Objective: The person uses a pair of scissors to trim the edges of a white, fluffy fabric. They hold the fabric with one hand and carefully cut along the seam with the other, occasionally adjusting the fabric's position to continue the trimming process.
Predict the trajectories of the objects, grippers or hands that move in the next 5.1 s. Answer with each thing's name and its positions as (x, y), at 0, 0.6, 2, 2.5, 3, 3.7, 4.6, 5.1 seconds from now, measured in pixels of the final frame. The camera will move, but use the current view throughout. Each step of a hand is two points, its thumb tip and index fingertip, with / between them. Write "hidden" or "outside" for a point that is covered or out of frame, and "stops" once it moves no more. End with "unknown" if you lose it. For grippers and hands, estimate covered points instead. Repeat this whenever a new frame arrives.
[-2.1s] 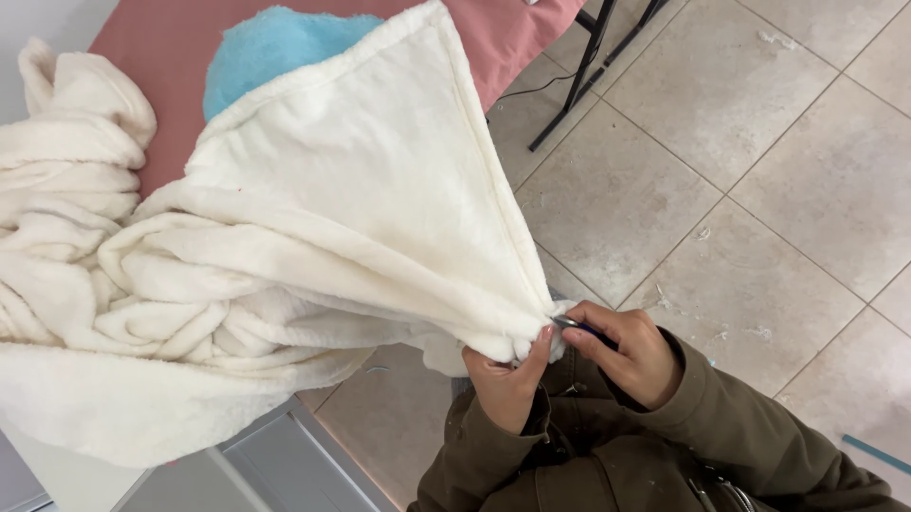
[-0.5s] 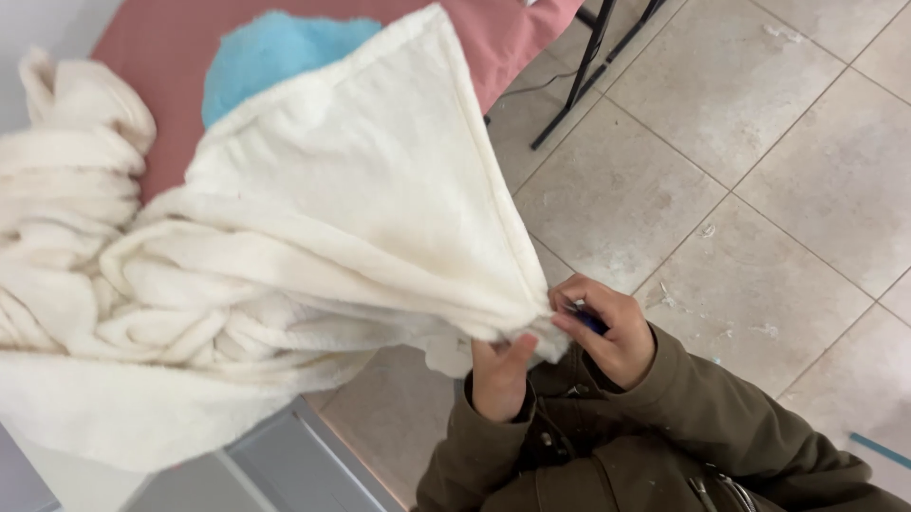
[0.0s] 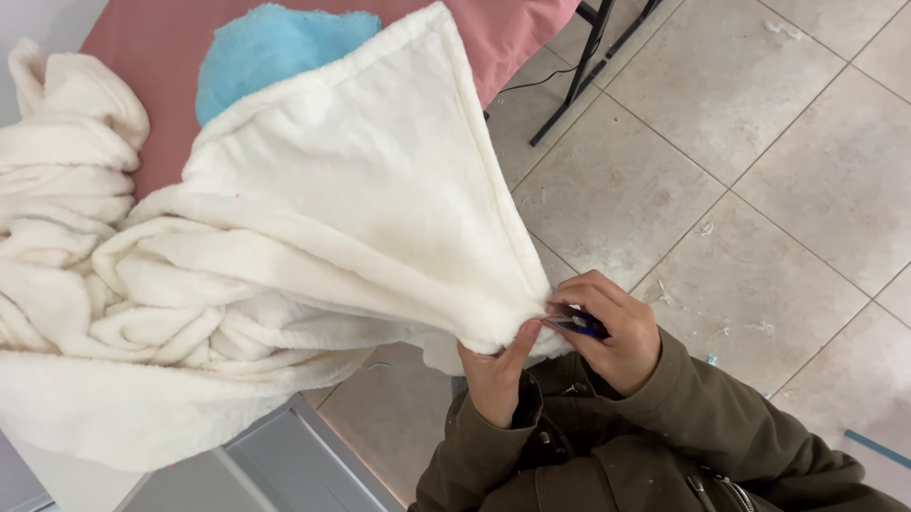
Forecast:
small dark blue scissors: (575, 321) (562, 349) (569, 331) (576, 305) (576, 313) (579, 309) (569, 329) (568, 322)
right hand: (556, 325)/(556, 297) (551, 365)/(558, 338) (557, 341)/(548, 335) (549, 312)/(558, 300) (551, 319)/(554, 312) (554, 311)/(563, 298) (556, 337)/(554, 322) (553, 326)/(556, 318)

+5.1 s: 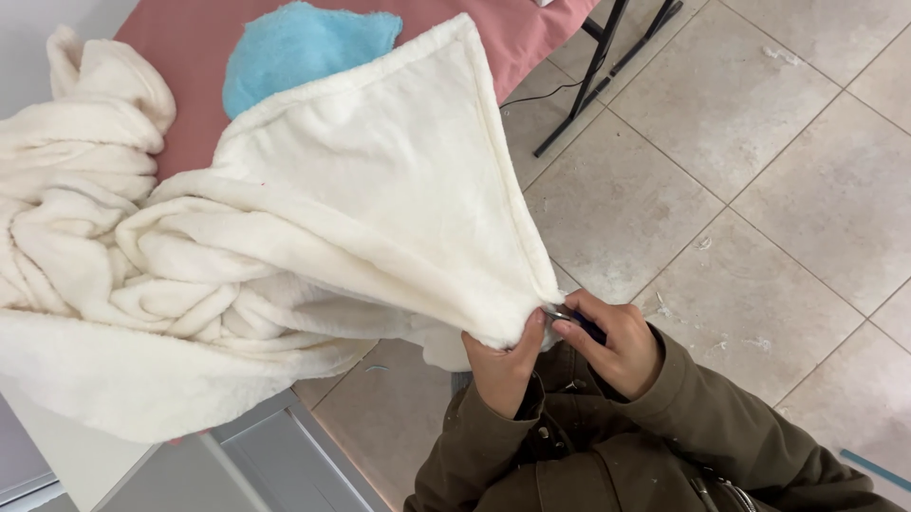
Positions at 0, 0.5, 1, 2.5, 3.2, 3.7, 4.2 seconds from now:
white fluffy fabric: (307, 236) (310, 236) (314, 241) (298, 246) (298, 257) stops
small dark blue scissors: (574, 320) (567, 305) (588, 324) (574, 292) (556, 345) (560, 340) (556, 338)
left hand: (539, 315)/(537, 305) (548, 317)/(541, 308) (546, 318)/(544, 308) (520, 311)/(512, 297) (525, 331)/(523, 319) (533, 335)/(531, 321) (530, 333)/(531, 322)
right hand: (558, 323)/(561, 316) (572, 313)/(572, 334) (561, 353)/(575, 320) (555, 296)/(556, 296) (540, 358)/(548, 341) (547, 350)/(543, 333) (544, 349)/(545, 336)

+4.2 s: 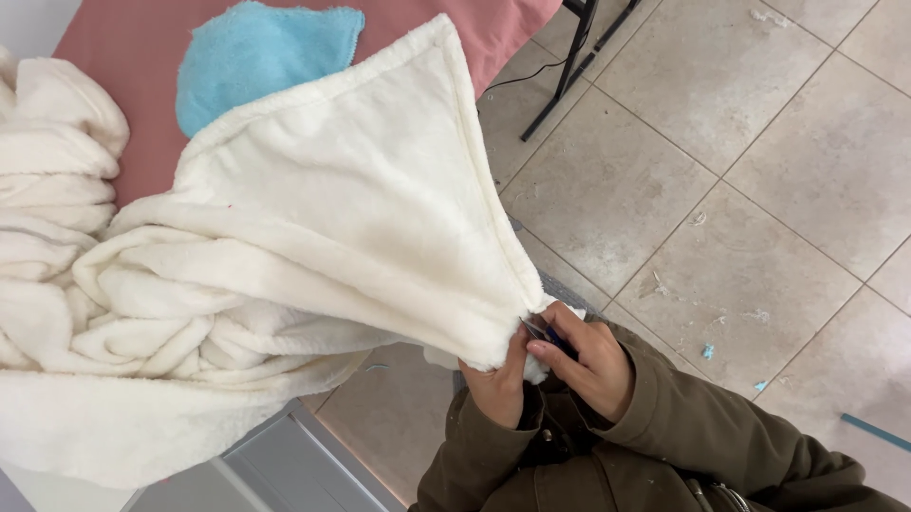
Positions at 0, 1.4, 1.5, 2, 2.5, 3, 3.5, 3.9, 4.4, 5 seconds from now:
white fluffy fabric: (276, 263) (281, 260) (281, 259) (284, 256) (282, 260) (292, 259) (291, 251) stops
small dark blue scissors: (545, 331) (547, 322) (546, 324) (542, 306) (549, 295) (552, 307) (564, 288) (598, 280) (557, 333) (551, 311)
left hand: (519, 328)/(519, 316) (519, 330)/(519, 314) (517, 330)/(518, 312) (522, 328)/(521, 308) (522, 326)/(519, 305) (516, 320)/(508, 292) (512, 308)/(495, 280) (519, 309)/(505, 284) (521, 313)/(511, 294) (528, 318)/(521, 305)
right hand: (534, 344)/(534, 330) (537, 331)/(529, 330) (537, 334)/(535, 338) (540, 315)/(524, 317) (551, 305)/(532, 311) (530, 308)/(538, 287) (541, 292)/(535, 301) (594, 289)/(578, 292) (547, 344)/(549, 350) (553, 319)/(557, 341)

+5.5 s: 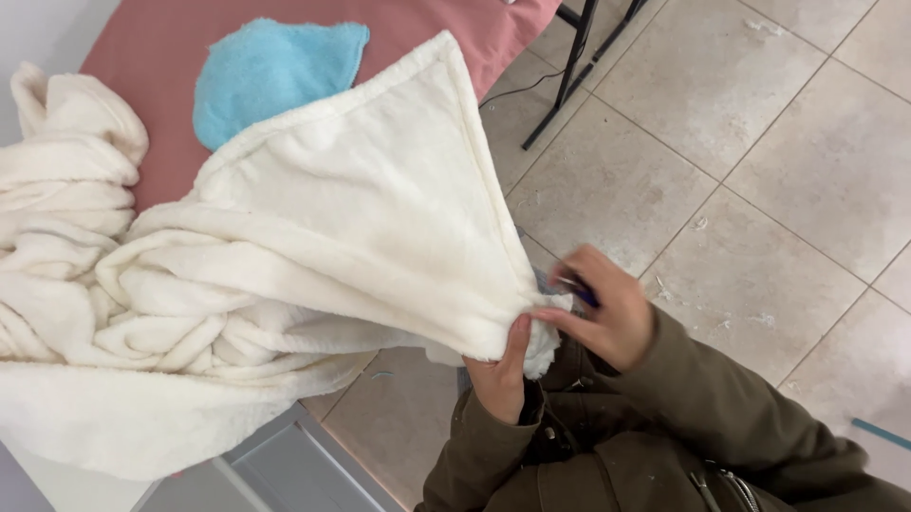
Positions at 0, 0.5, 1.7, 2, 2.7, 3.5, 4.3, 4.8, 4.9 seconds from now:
small dark blue scissors: (575, 287) (578, 282) (548, 332) (547, 331) (545, 328) (539, 297) (564, 296) (555, 288) (565, 281)
left hand: (526, 321)/(518, 303) (500, 324)/(492, 300) (516, 319)/(514, 305) (516, 319)/(509, 304) (517, 320)/(511, 306) (515, 316)/(503, 295) (507, 307)/(489, 281) stops
right hand: (537, 315)/(556, 281) (545, 290)/(557, 271) (538, 341)/(536, 317) (539, 341)/(535, 325) (539, 334)/(538, 337) (519, 304)/(529, 285) (533, 308)/(546, 286) (529, 299)/(538, 297) (562, 294)/(547, 287)

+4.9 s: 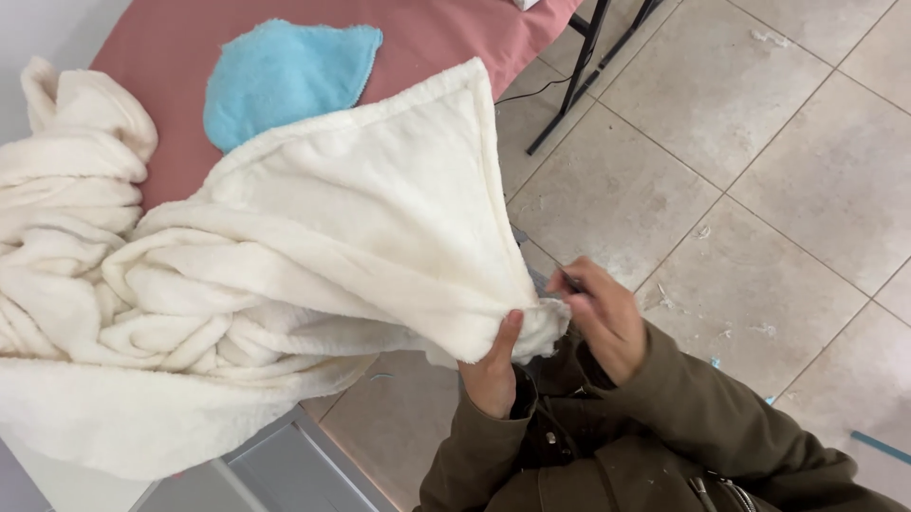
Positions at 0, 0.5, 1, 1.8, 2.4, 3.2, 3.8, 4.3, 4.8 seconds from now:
small dark blue scissors: (574, 284) (549, 331) (548, 330) (542, 317) (555, 308) (565, 302) (554, 333) (556, 329) (558, 322)
left hand: (515, 314)/(499, 290) (521, 318)/(516, 305) (517, 321)/(512, 303) (519, 321)/(509, 302) (517, 320)/(510, 301) (516, 313)/(513, 291) (522, 321)/(512, 303) (519, 324)/(515, 308) (526, 325)/(524, 306)
right hand: (571, 298)/(556, 291) (540, 344)/(541, 323) (538, 337)/(540, 324) (541, 324)/(534, 331) (527, 317)/(538, 291) (546, 301)/(545, 307) (540, 344)/(543, 328) (542, 337)/(542, 327) (545, 324)/(545, 333)

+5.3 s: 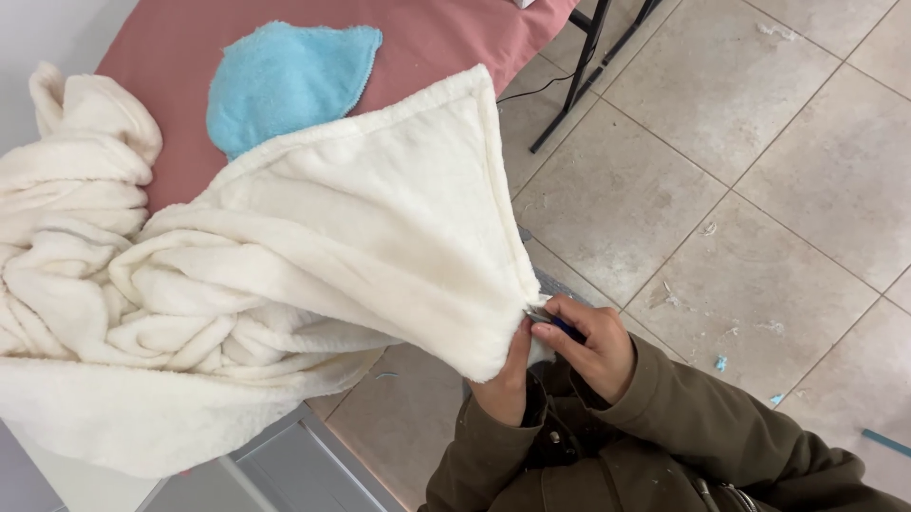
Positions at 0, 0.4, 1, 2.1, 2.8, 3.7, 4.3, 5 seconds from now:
white fluffy fabric: (299, 269) (301, 271) (302, 273) (305, 329) (304, 252) (345, 236) (251, 201) (230, 195)
small dark blue scissors: (552, 321) (550, 322) (543, 313) (564, 324) (571, 304) (505, 231) (503, 195) (479, 164)
left hand: (522, 326)/(520, 307) (521, 327)/(516, 306) (524, 327)/(518, 305) (489, 465)/(499, 420) (355, 138)/(353, 132) (358, 114)/(345, 109) (457, 211)/(445, 205) (436, 170)/(434, 171)
right hand: (540, 327)/(540, 329) (539, 324)/(533, 328) (541, 318)/(526, 324) (541, 328)/(546, 332) (544, 308)/(550, 307) (484, 232)/(490, 219) (479, 203)/(483, 196) (461, 170)/(460, 172)

